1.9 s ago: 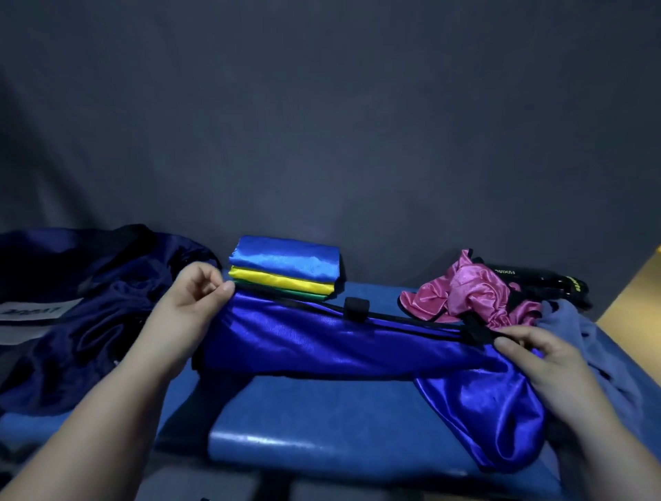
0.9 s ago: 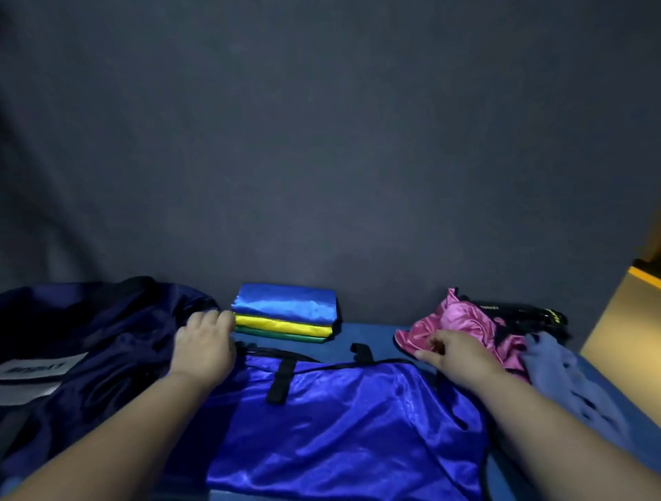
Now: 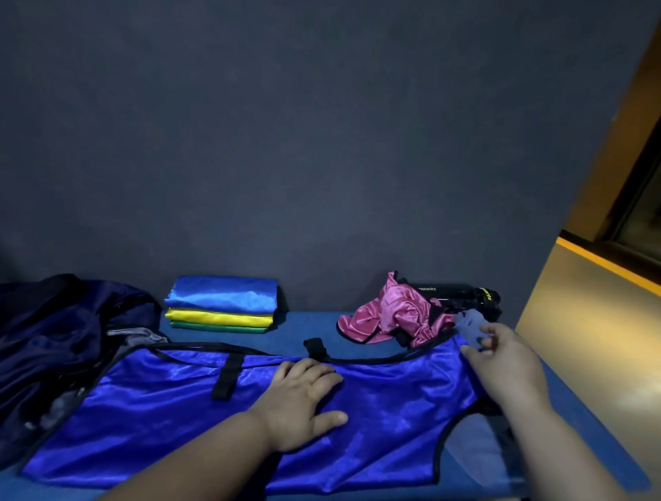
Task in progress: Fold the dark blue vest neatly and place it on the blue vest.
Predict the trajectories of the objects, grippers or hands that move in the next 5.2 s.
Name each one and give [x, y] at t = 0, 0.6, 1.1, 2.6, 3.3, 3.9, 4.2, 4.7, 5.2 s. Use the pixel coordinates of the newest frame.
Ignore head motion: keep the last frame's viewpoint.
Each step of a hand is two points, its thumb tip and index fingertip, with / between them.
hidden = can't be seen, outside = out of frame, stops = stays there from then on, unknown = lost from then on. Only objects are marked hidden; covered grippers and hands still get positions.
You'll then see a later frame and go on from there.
dark blue satin vest with black trim: [258, 408] [263, 410] [271, 403] [222, 415] [226, 419] [231, 417] [233, 415] [236, 416] [274, 418]
left hand: [347, 416]/[343, 372] [385, 389]/[371, 357] [387, 369]/[386, 357] [279, 384]/[295, 353] [361, 426]/[347, 373] [389, 441]/[347, 365] [388, 444]/[350, 363] [340, 417]/[327, 366] [351, 416]/[341, 370]
right hand: [464, 349]/[480, 332] [466, 355]/[477, 367] [439, 329]/[439, 334] [382, 440]/[362, 427] [396, 383]/[396, 397] [368, 357]/[382, 371] [369, 346]/[374, 356] [369, 361]/[371, 355] [406, 362]/[416, 336]

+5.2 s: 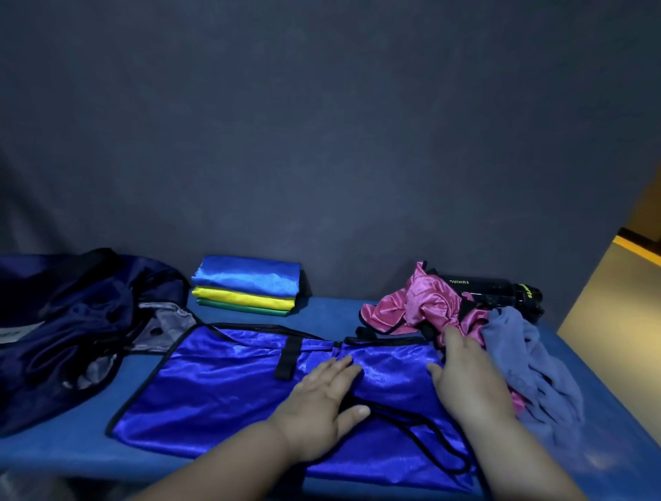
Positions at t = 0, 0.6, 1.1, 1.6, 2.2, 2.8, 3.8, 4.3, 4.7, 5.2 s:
dark blue satin vest with black trim: [289, 401] [296, 406] [293, 407] [289, 397] [288, 396] [248, 399] [256, 392] [320, 387] [320, 373] [326, 378]
left hand: [367, 407]/[359, 360] [300, 381]/[298, 373] [335, 362]/[324, 325] [363, 388]/[354, 344] [363, 387]/[348, 343] [236, 351]/[245, 344] [255, 415]/[258, 354] [278, 398]/[296, 368] [285, 427]/[297, 377] [267, 413]/[250, 409]
right hand: [431, 357]/[443, 330] [354, 394]/[349, 357] [362, 386]/[360, 353] [431, 390]/[455, 388] [418, 357]/[425, 357] [256, 327]/[272, 328] [286, 335]/[282, 319] [379, 374]/[392, 364] [364, 382]/[393, 348] [390, 432]/[425, 457]

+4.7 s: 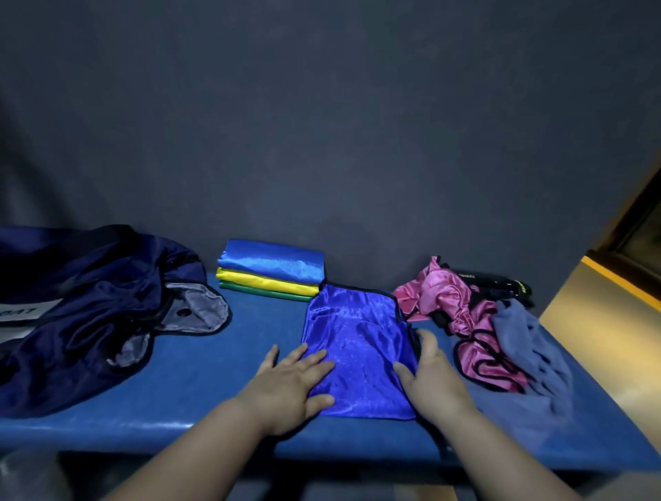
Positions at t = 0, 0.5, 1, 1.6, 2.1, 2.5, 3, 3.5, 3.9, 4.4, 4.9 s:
dark blue satin vest with black trim: [358, 353] [368, 357] [364, 354] [365, 354] [368, 355] [371, 358] [375, 358] [362, 355] [361, 359] [364, 354] [362, 354]
left hand: [341, 399]/[334, 357] [313, 388]/[297, 385] [312, 388]/[296, 395] [312, 396]/[293, 399] [314, 387]/[291, 401] [311, 399]/[282, 412] [340, 370]/[323, 338] [348, 368]/[332, 330] [297, 324]/[313, 324] [319, 320]/[311, 325] [319, 314]/[309, 318]
right hand: [398, 361]/[420, 332] [428, 403]/[459, 424] [414, 401]/[445, 416] [428, 401]/[451, 418] [434, 395]/[458, 418] [427, 381]/[463, 404] [447, 374]/[458, 353] [384, 373]/[401, 335] [407, 334]/[409, 330] [406, 334]/[418, 335] [400, 332]/[408, 317]

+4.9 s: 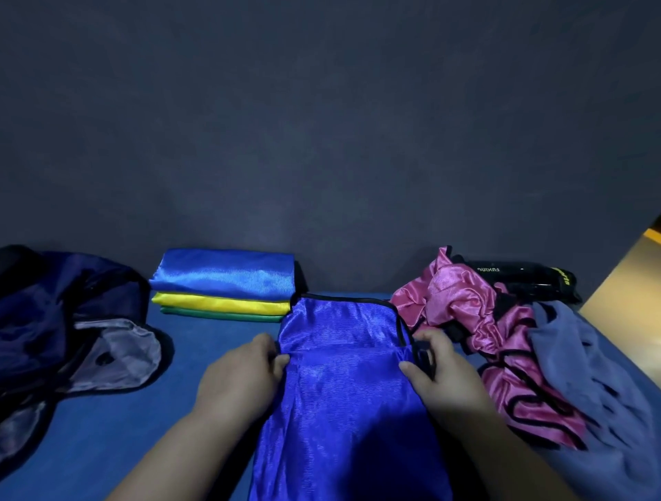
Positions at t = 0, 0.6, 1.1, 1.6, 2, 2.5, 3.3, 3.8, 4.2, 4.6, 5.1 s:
dark blue satin vest with black trim: [348, 398] [347, 403] [348, 409] [352, 410] [379, 473] [355, 413] [341, 412] [340, 413] [342, 416] [339, 419] [335, 416]
left hand: [287, 345]/[275, 351] [320, 420]/[329, 352] [255, 439]/[294, 429] [281, 423]/[305, 417] [282, 467]/[275, 473] [294, 380]/[276, 352] [276, 404]/[255, 357] [330, 476]/[321, 389] [319, 497]/[317, 381] outside/[320, 381] outside/[319, 382]
right hand: [400, 362]/[410, 338] [372, 420]/[378, 347] outside/[406, 443] [443, 475]/[420, 433] [498, 484]/[493, 489] [430, 351]/[446, 330] [408, 448]/[427, 387] [418, 476]/[442, 461] [435, 463]/[453, 459] [389, 467]/[433, 476] [425, 468]/[438, 475]

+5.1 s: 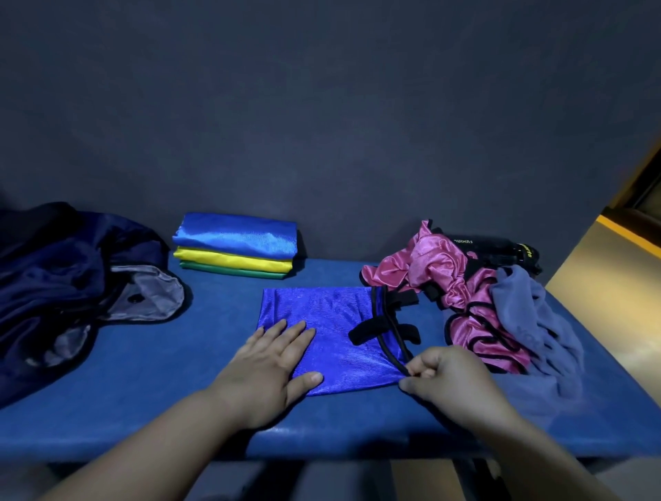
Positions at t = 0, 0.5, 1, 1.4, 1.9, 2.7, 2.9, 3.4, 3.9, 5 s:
dark blue satin vest with black trim: [328, 340] [331, 340] [327, 339] [329, 339] [330, 344] [329, 346] [326, 345] [327, 354] [332, 374] [358, 267]
left hand: [316, 380]/[316, 319] [315, 386]/[317, 320] [315, 372]/[299, 364] [318, 374]/[301, 361] [313, 382]/[315, 319] [321, 337]/[312, 293] [323, 336]/[309, 295] [288, 329]/[271, 282] [295, 325]/[266, 327] [303, 274]/[322, 244]
right hand: [398, 383]/[408, 386] [400, 368]/[412, 391] [335, 385]/[331, 363] [380, 332]/[400, 311] [354, 358]/[371, 320] [357, 311]/[388, 292] [347, 306]/[361, 275] [366, 330]/[392, 330] [372, 358]/[404, 340] [391, 292]/[396, 279]

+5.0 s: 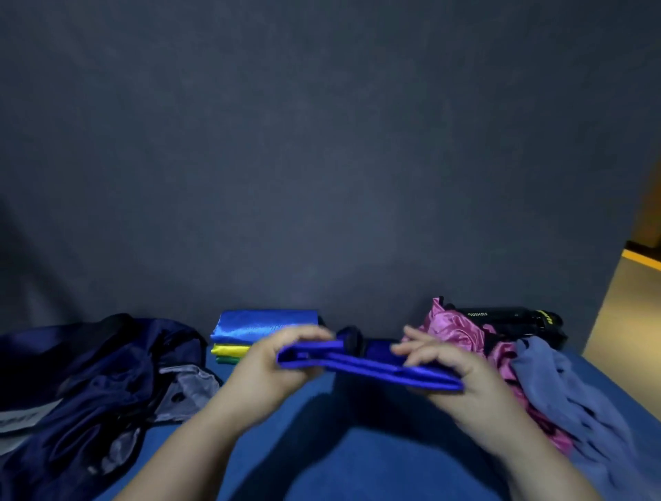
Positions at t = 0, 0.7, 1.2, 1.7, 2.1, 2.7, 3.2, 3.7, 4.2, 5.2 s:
dark blue satin vest with black trim: [367, 364] [376, 441] [381, 442] [376, 439] [372, 441] [379, 439] [373, 443] [376, 451] [365, 449] [357, 450]
left hand: [321, 371]/[333, 345] [338, 448]/[341, 445] [340, 431]/[329, 426] [367, 478]/[374, 459] [358, 485]/[373, 434] [325, 489]/[339, 440] [318, 430]/[317, 429] [338, 430]/[349, 410] [365, 445]/[360, 410] [311, 431]/[282, 427]
right hand: [396, 388]/[400, 374] [417, 464]/[429, 476] [417, 445]/[433, 461] [423, 446]/[414, 423] [414, 496]/[383, 437] [439, 492]/[413, 444] [419, 448]/[426, 451] [413, 435]/[399, 408] [376, 447]/[379, 436] [398, 443]/[399, 403]

